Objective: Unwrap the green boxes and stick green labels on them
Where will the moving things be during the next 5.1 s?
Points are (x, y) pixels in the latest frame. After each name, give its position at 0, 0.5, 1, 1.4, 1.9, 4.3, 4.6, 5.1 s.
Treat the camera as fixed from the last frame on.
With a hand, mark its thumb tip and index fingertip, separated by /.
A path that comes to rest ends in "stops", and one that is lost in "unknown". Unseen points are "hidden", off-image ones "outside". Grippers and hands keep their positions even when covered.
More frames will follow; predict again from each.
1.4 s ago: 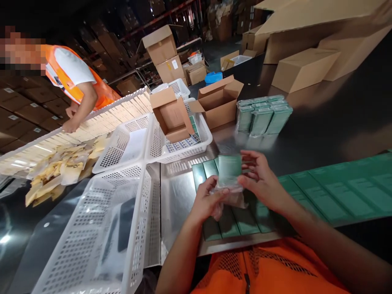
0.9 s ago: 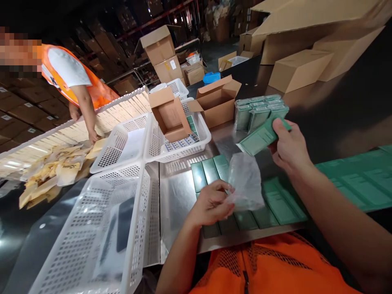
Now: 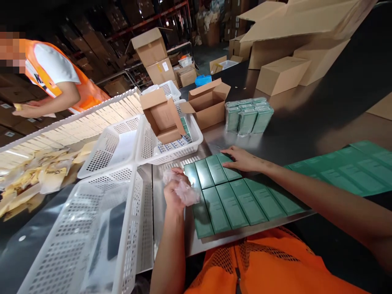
green box: (246, 122) (248, 120) (209, 173) (213, 183) (216, 179) (241, 161) stops
green box: (262, 120) (262, 120) (262, 120) (262, 120) (262, 120) (258, 128) (222, 163) (204, 179)
crumpled clear plastic wrappers: (183, 189) (194, 191) (200, 197) (207, 207) (209, 207) (195, 191) (200, 199) (200, 199)
left hand: (182, 178)/(180, 174) (191, 170)/(179, 156) (189, 171)/(190, 164) (199, 175)/(204, 169) (201, 174)/(208, 172) (194, 175)/(190, 188) (198, 173)/(198, 167) (188, 178)/(187, 166)
right hand: (223, 164)/(220, 151) (237, 118)/(235, 110) (215, 180)/(215, 159) (214, 194)/(210, 177) (217, 190)/(219, 175) (261, 130)/(259, 119) (235, 166)/(237, 155) (216, 183)/(219, 177)

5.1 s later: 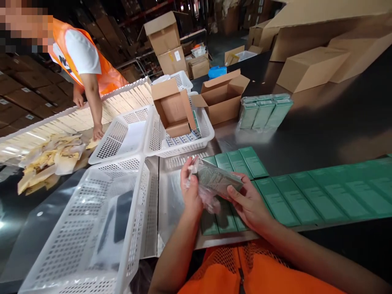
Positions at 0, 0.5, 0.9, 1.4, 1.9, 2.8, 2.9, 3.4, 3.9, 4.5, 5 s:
green box: (217, 179) (227, 176) (233, 180) (228, 185) (224, 191) (280, 139) (274, 152) (269, 160) stops
green box: (248, 115) (248, 115) (248, 115) (248, 115) (248, 115) (248, 115) (248, 115) (248, 115) (248, 112) (219, 172) (232, 176)
crumpled clear plastic wrappers: (208, 198) (200, 194) (191, 205) (195, 199) (200, 207) (220, 189) (213, 187) (206, 199) (204, 204) (221, 210) (223, 217)
left hand: (198, 176)/(197, 163) (197, 175)/(196, 183) (209, 186)/(205, 185) (212, 192)/(208, 167) (220, 197)/(212, 171) (221, 185)/(212, 198) (217, 186)/(211, 192) (193, 184)/(204, 195) (202, 169)/(207, 173) (224, 178)/(217, 170) (237, 190)/(231, 178)
right hand: (228, 184)/(230, 177) (243, 176)/(245, 169) (247, 182)/(249, 173) (242, 184)/(240, 181) (233, 189)/(232, 191) (279, 125)/(276, 129) (271, 136)/(272, 134) (259, 135)/(261, 123) (250, 121)/(241, 114) (225, 188)/(224, 166) (236, 167)/(233, 152)

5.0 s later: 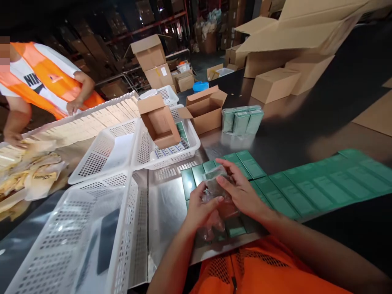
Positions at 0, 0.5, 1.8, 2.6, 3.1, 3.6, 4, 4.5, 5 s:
green box: (217, 183) (222, 184) (263, 160) stops
green box: (254, 121) (254, 121) (254, 121) (251, 146) (209, 181) (211, 172) (203, 180) (210, 184) (221, 185)
crumpled clear plastic wrappers: (213, 225) (213, 218) (207, 211) (205, 215) (207, 211) (209, 208) (197, 207) (206, 210) (210, 207)
left hand: (224, 196)/(218, 185) (222, 196)/(218, 180) (212, 194)/(209, 205) (204, 179)/(206, 177) (198, 181)/(190, 173) (201, 185)/(195, 181) (187, 176)/(184, 173) (212, 194)/(205, 177) (216, 195)/(213, 179)
right hand: (219, 174)/(217, 159) (224, 193)/(225, 169) (256, 158)/(256, 146) (259, 148)/(262, 136) (216, 189)/(222, 180) (216, 186)/(228, 177) (209, 191)/(221, 182) (216, 195)/(220, 171) (217, 197)/(221, 189)

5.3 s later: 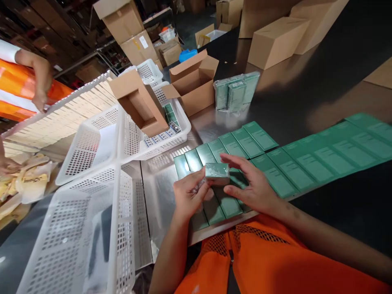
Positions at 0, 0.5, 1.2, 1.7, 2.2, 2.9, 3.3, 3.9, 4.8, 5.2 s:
green box: (217, 173) (220, 168) (231, 161) (277, 127) (276, 133) stops
green box: (236, 96) (236, 96) (236, 96) (236, 96) (236, 96) (237, 97) (204, 175) (212, 180) (212, 180) (214, 177)
crumpled clear plastic wrappers: (202, 192) (206, 190) (212, 186) (204, 187) (195, 186) (190, 179) (191, 203) (204, 188) (189, 202) (193, 205)
left hand: (209, 180)/(210, 173) (204, 180)/(204, 186) (208, 180)/(210, 180) (208, 181)/(200, 180) (193, 184)/(199, 174) (195, 170)/(198, 171) (184, 171)/(184, 160) (214, 190)/(201, 161) (205, 186)/(207, 189) (210, 189)/(209, 183)
right hand: (219, 185)/(218, 158) (216, 183)/(220, 170) (232, 157)/(224, 155) (279, 114)/(280, 103) (252, 127)/(245, 119) (237, 103)/(233, 92) (210, 184)/(211, 155) (211, 190)/(208, 165) (214, 196)/(213, 170) (215, 185)/(214, 171)

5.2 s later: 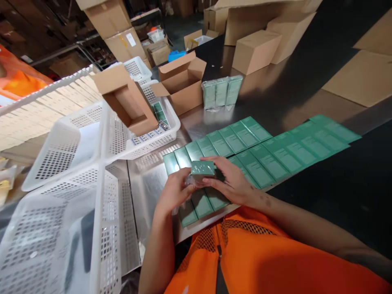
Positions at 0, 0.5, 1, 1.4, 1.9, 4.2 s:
green box: (203, 171) (227, 155) (282, 96) (266, 122) (270, 123) (270, 123)
green box: (233, 90) (233, 90) (233, 90) (233, 90) (233, 90) (280, 119)
crumpled clear plastic wrappers: (183, 200) (193, 187) (206, 188) (187, 199) (191, 198) (191, 190)
left hand: (199, 183)/(198, 178) (202, 179)/(198, 163) (191, 188)/(191, 187) (171, 185)/(176, 192) (192, 174)/(188, 162) (185, 181)/(187, 179)
right hand: (204, 178)/(203, 165) (236, 143)/(226, 148) (294, 79)/(296, 73) (255, 117)/(262, 119) (231, 86)/(226, 65) (269, 104)/(272, 106)

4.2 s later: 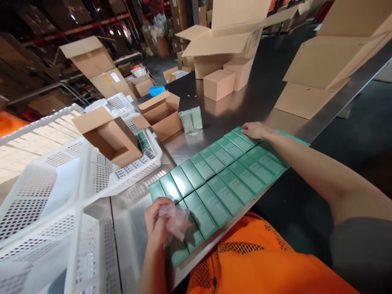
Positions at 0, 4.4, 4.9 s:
crumpled clear plastic wrappers: (175, 220) (175, 217) (173, 229)
left hand: (168, 212)/(171, 208) (170, 208)/(161, 223) (172, 208)/(173, 204)

